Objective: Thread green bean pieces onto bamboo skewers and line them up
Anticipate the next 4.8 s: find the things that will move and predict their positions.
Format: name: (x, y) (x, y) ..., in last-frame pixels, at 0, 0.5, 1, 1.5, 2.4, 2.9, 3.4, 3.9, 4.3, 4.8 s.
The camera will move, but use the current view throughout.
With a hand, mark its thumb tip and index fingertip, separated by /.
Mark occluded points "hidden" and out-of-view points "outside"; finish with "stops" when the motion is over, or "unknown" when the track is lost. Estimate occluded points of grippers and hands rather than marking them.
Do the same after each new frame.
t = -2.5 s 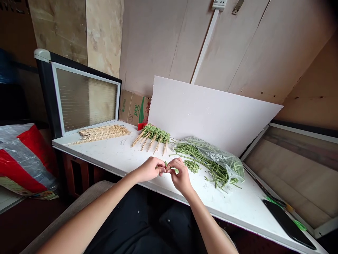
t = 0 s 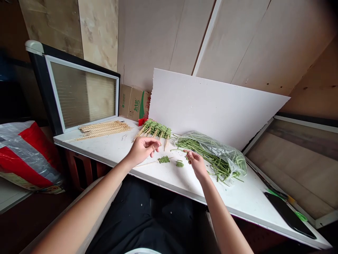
short green bean piece: hidden (180, 161) (181, 153) (170, 157) hidden hidden hidden hidden hidden hidden
short green bean piece: hidden hidden hidden hidden hidden (177, 163) (180, 157) (165, 159) hidden hidden
left hand: (161, 143)/(160, 145) (167, 149)/(166, 152) (165, 159)/(168, 157) (169, 159)/(170, 154) (163, 161)/(169, 164) (165, 158)/(167, 159) (165, 163)/(167, 160) (167, 165)/(169, 157) (167, 158)/(168, 158) (166, 160)/(168, 166)
right hand: (189, 150)/(184, 153) (180, 159)/(181, 160) (181, 155)/(179, 153) (171, 159)/(170, 157) (170, 160)/(170, 161) (177, 163)/(178, 165) (179, 157)/(179, 158) (168, 163)/(165, 161) (169, 161)/(167, 158) (172, 160)/(168, 164)

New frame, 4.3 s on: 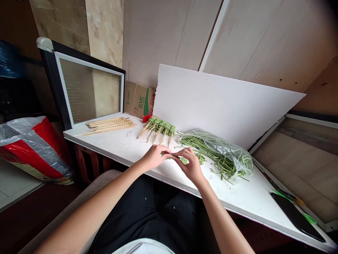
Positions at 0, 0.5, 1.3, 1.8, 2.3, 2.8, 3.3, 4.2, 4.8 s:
short green bean piece: hidden hidden hidden (181, 163) (172, 158) (174, 156) (174, 159) hidden hidden
short green bean piece: hidden hidden hidden hidden hidden hidden hidden (181, 164) (174, 155)
left hand: (173, 155)/(173, 155) (171, 157)/(173, 163) (167, 154)/(168, 156) (165, 158)/(170, 155) (171, 159)/(175, 159) (171, 154)/(173, 155) (173, 158)/(174, 160) (170, 151)/(167, 155) (176, 156)/(173, 157)
right hand: (174, 158)/(172, 155) (177, 157)/(173, 161) (190, 149)/(190, 149) (180, 161)/(182, 161) (171, 160)/(171, 163) (175, 157)/(176, 155) (176, 157)/(175, 160) (180, 164)/(181, 164) (173, 160)/(173, 159)

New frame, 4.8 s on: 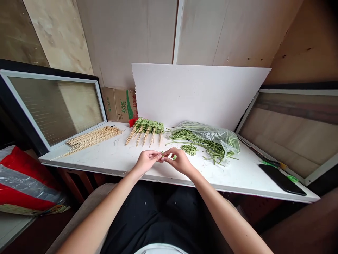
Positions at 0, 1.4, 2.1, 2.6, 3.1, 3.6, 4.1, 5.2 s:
bamboo skewer with green bean pieces: (160, 155) (164, 156) (153, 158) (153, 156) stops
short green bean piece: (163, 154) (175, 146) (178, 146) (181, 144) (179, 145) (175, 146) stops
left hand: (164, 154)/(163, 155) (169, 159)/(170, 158) (145, 160)/(145, 163) (141, 160)/(144, 160) (141, 159)/(144, 159) (141, 160)/(144, 160) (141, 160)/(144, 159) (139, 162)/(144, 160)
right hand: (162, 159)/(162, 157) (175, 147)/(175, 147) (179, 147)/(178, 147) (181, 146)/(180, 143) (179, 146)/(178, 145) (177, 147)/(175, 147) stops

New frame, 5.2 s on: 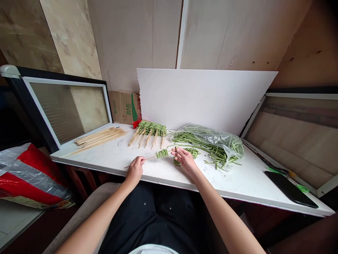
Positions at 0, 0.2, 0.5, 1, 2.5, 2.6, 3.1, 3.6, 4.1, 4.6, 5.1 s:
short green bean piece: (175, 149) (175, 149) (175, 149) (175, 149) (175, 149) (175, 150) (175, 150) (174, 151) (167, 155) hidden hidden
right hand: (177, 149)/(175, 148) (177, 149)/(175, 148) (178, 148)/(175, 148) (178, 148)/(175, 148) (177, 149)/(175, 150) (177, 149)/(174, 150) (176, 150)/(175, 150) (175, 150)/(173, 153) (168, 154)/(168, 158) (175, 158)/(177, 156) (177, 167)/(177, 164)

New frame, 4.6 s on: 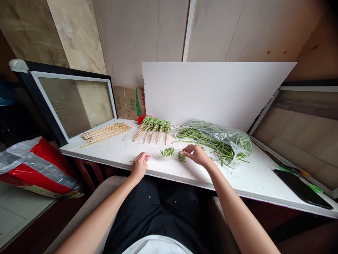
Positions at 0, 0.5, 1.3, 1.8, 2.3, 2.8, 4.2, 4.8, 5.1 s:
short green bean piece: hidden (182, 158) (183, 148) stops
right hand: (181, 153)/(182, 152) (183, 163)/(182, 160) (184, 149)/(183, 149) (184, 149)/(183, 151) (183, 150)/(182, 151) stops

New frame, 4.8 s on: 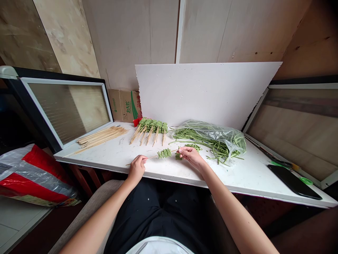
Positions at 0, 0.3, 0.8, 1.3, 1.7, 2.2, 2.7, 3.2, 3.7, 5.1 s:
bamboo skewer with green bean pieces: (157, 155) (157, 156) (158, 152) (159, 149) (159, 149) (159, 150) (156, 145) (155, 146) (156, 147) (159, 146)
short green bean piece: (178, 150) (178, 150) (180, 145) (181, 140) (175, 142) (173, 141) hidden hidden hidden hidden
short green bean piece: hidden hidden hidden hidden hidden hidden hidden hidden (179, 157) (182, 139)
left hand: (141, 162)/(147, 160) (141, 162)/(147, 160) (145, 157)/(148, 157) (140, 158)/(148, 154) (140, 159)/(148, 156) (140, 160)/(149, 157) (140, 154)/(146, 153) (140, 154)/(145, 153) stops
right hand: (179, 151)/(179, 152) (179, 152)/(178, 152) (181, 145)/(180, 147) (182, 140)/(181, 141) (182, 139)/(181, 141) (181, 139)/(179, 141) (183, 138)/(178, 138) (179, 159)/(180, 160) (180, 158)/(180, 160) (184, 139)/(181, 139)

